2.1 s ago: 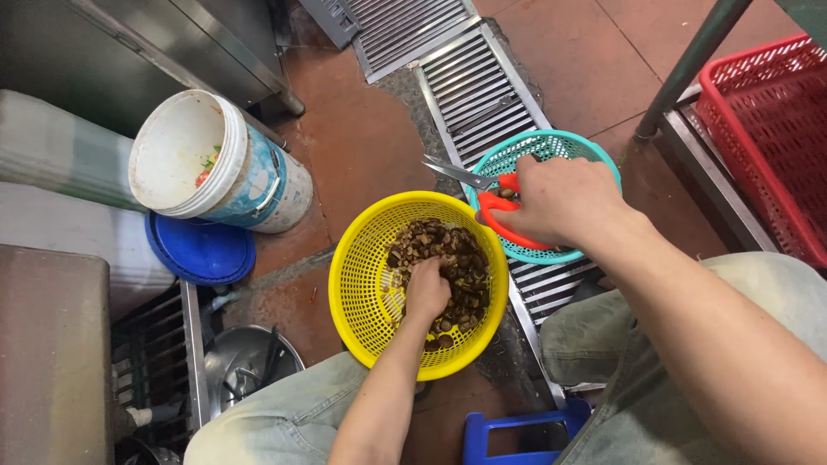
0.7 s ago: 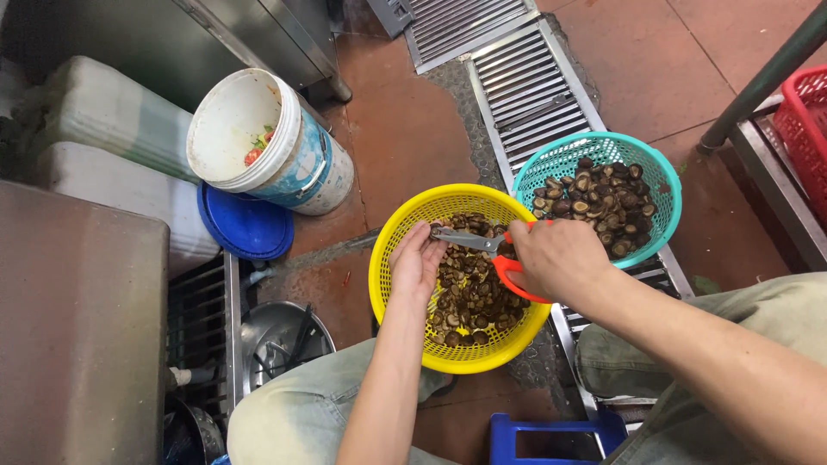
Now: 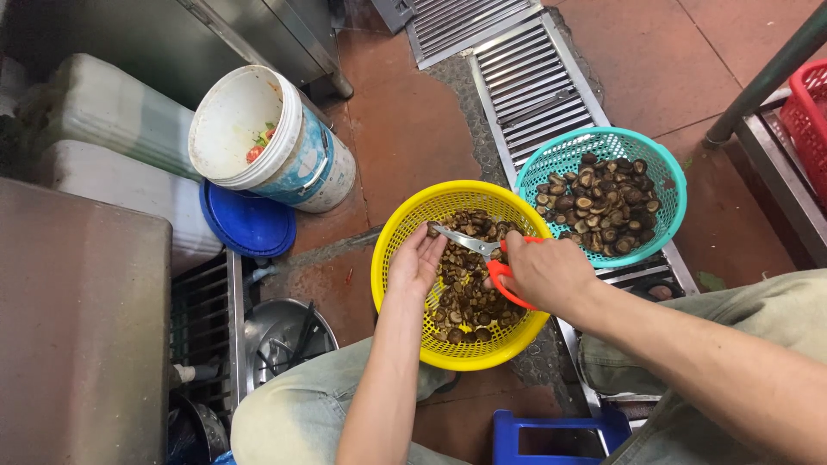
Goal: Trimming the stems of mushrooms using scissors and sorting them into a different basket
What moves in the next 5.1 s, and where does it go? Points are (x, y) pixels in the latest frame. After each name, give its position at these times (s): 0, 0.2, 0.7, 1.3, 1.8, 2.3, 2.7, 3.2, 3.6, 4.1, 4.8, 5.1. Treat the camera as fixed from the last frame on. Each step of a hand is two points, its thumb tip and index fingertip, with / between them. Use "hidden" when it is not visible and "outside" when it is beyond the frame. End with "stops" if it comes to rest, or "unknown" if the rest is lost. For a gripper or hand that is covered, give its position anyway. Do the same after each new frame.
orange-handled scissors: (494, 249) (493, 251) (492, 250) (495, 252) (499, 248) (501, 247) (500, 248) (516, 253) (521, 260) (527, 257) (508, 252) (497, 247)
brown shiitake mushroom: hidden hidden hidden hidden hidden hidden hidden hidden hidden hidden (450, 248) (428, 243)
left hand: (425, 226)/(426, 225) (424, 229)/(425, 229) (426, 224)/(426, 229) (434, 229)/(434, 232) (453, 234)/(449, 230) (444, 248)/(437, 240) (440, 240)/(438, 232) (440, 240)/(435, 231) (441, 232)/(444, 230) (512, 315)/(487, 280) (448, 247)/(450, 236) (426, 234)/(430, 225)
right hand: (500, 278)/(526, 261) (499, 277)/(526, 259) (499, 276)/(532, 255) (495, 275)/(529, 262) (501, 273)/(532, 254) (506, 280)/(542, 248) (511, 280)/(538, 250) (526, 279)/(551, 254) (533, 286)/(554, 254) (534, 279)/(557, 245) (514, 284)/(548, 253) (505, 278)/(535, 246)

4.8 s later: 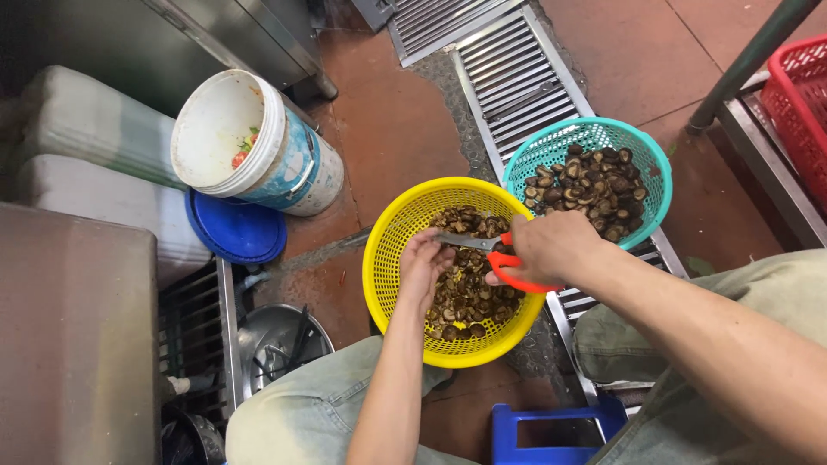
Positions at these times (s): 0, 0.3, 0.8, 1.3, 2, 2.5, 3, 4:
orange-handled scissors: (494, 244) (482, 239) (484, 240) (490, 235) (490, 236) (484, 240) (486, 234) (523, 244)
brown shiitake mushroom: (438, 243) (417, 239) (417, 240) (421, 239) (420, 240) (422, 239) (429, 230) (430, 238)
left hand: (436, 242)/(438, 231) (414, 230)/(417, 221) (416, 231)/(424, 222) (414, 230)/(426, 225) (413, 228)/(425, 223) (416, 227)/(426, 222) (426, 231)/(431, 221) (424, 240)/(426, 233)
right hand: (500, 275)/(534, 242) (491, 269)/(521, 237) (489, 282)/(526, 233) (505, 267)/(529, 221) (511, 265)/(526, 222) (501, 266)/(513, 234) (490, 257)/(520, 232) (536, 268)/(554, 237)

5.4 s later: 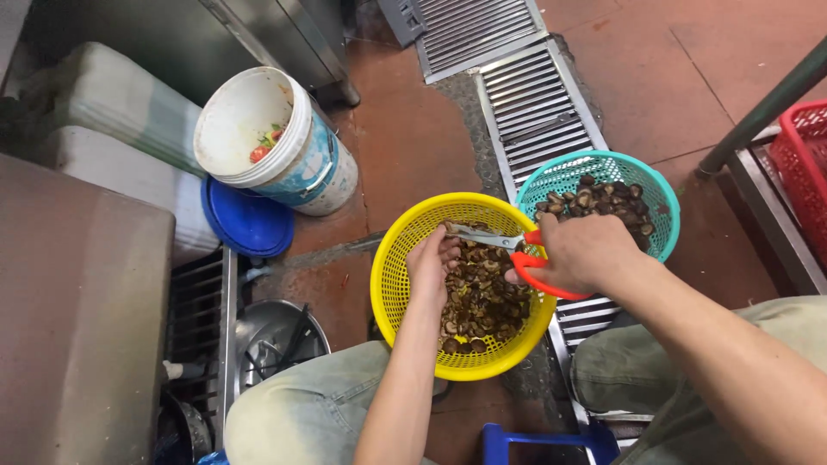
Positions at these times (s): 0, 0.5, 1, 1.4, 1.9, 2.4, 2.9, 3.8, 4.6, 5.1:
orange-handled scissors: (514, 243) (497, 241) (493, 244) (493, 237) (494, 237) (533, 276) (540, 256) (505, 247) (496, 246) (509, 280)
brown shiitake mushroom: (448, 230) (436, 219) (428, 221) (422, 220) (433, 230) (455, 216) hidden hidden hidden hidden
brown shiitake mushroom: hidden hidden hidden hidden hidden hidden hidden (448, 230) (437, 225) (482, 185)
left hand: (444, 228)/(451, 234) (434, 226)/(439, 231) (431, 227)/(439, 230) (423, 227)/(432, 229) (430, 229)/(441, 233) (458, 210)/(464, 221) (485, 268)/(486, 270) (448, 231)/(452, 238) (431, 230)/(438, 233) (488, 198)/(475, 184)
right hand: (517, 277)/(558, 246) (503, 269)/(534, 244) (502, 270)/(525, 248) (502, 265)/(529, 242) (507, 264)/(528, 239) (539, 297)/(557, 272) (550, 278)/(576, 252) (505, 283)/(547, 252) (503, 270)/(530, 254) (523, 298)/(536, 261)

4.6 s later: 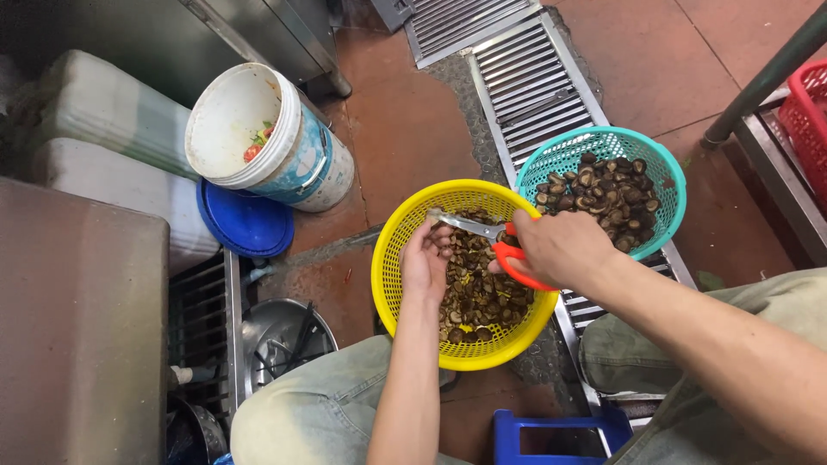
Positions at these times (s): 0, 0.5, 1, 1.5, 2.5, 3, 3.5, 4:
orange-handled scissors: (496, 232) (513, 266) (534, 234) (528, 242) (497, 233) stops
brown shiitake mushroom: (435, 214) (478, 169) hidden hidden hidden hidden hidden hidden
left hand: (429, 220)/(436, 222) (485, 183)/(471, 169) (479, 274)/(488, 258) (497, 290)/(496, 284) (421, 220)/(426, 221) (427, 217)/(435, 221) (429, 219)/(437, 222) (437, 217)/(445, 216)
right hand: (504, 257)/(532, 238) (528, 284)/(540, 245) (545, 259)/(568, 226) (540, 267)/(562, 230) (508, 260)/(535, 234) (504, 253)/(526, 234) (495, 265)/(540, 240) (507, 253)/(538, 234)

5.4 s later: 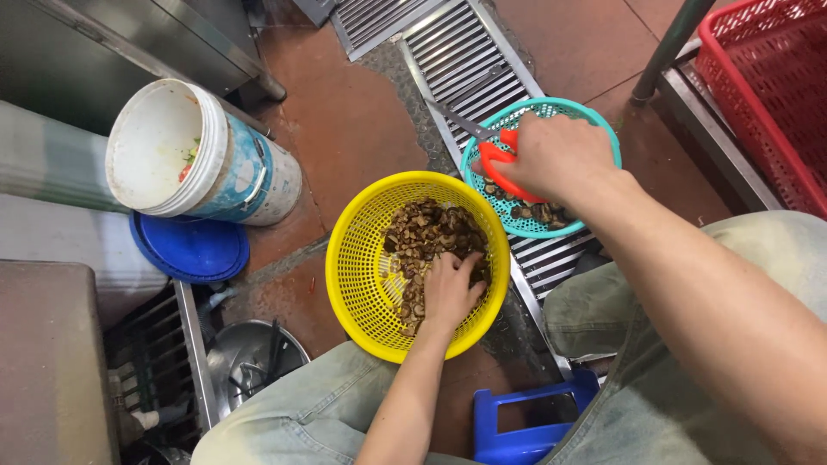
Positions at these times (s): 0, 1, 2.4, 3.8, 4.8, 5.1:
orange-handled scissors: (486, 136) (440, 230) (435, 226) (458, 180) (432, 235) (431, 242)
brown shiitake mushroom: hidden (388, 233) (372, 225) hidden hidden hidden
brown shiitake mushroom: hidden hidden hidden (447, 250) (379, 228) (381, 235)
left hand: (483, 284)/(476, 256) (409, 236)/(390, 223) (368, 226)/(360, 218) (453, 254)/(449, 244) (370, 227)/(382, 224) (379, 234)/(383, 231)
right hand: (492, 164)/(530, 150) (449, 264)/(476, 223) (447, 252)/(472, 222) (468, 209)/(499, 182) (443, 255)/(468, 238) (443, 259)/(468, 242)

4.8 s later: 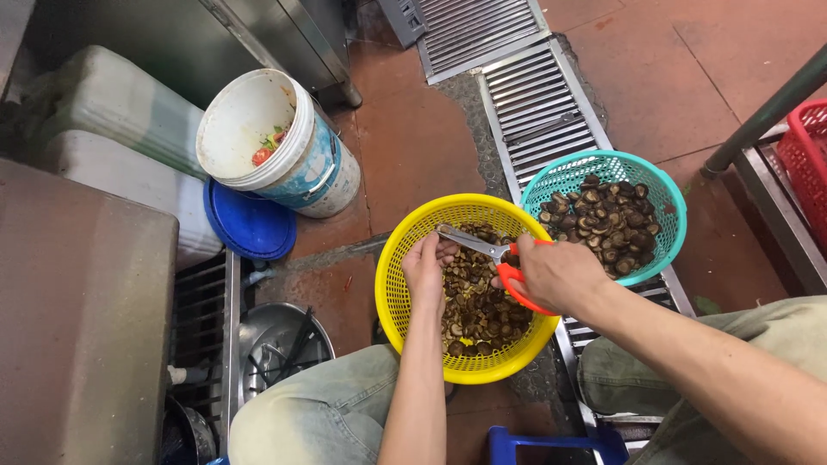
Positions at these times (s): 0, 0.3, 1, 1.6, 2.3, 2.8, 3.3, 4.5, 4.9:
orange-handled scissors: (500, 253) (499, 259) (529, 290) (544, 240) (504, 251) (501, 246) (495, 254) (535, 259) (532, 245)
brown shiitake mushroom: hidden hidden hidden hidden (446, 251) (439, 229) (436, 239) hidden hidden
left hand: (436, 235)/(447, 234) (441, 243)/(444, 241) (498, 231)/(492, 216) (530, 296)/(521, 282) (440, 242)/(431, 244) (433, 234)/(432, 227) (432, 241)/(430, 234) (507, 313)/(504, 305) (478, 273)/(481, 258)
right hand: (509, 274)/(534, 263) (509, 278)/(535, 266) (541, 312)/(559, 293) (547, 267)/(578, 244) (508, 286)/(545, 255) (513, 281)/(542, 250) (505, 277)/(531, 259) (545, 283)/(571, 257) (539, 271)/(571, 250)

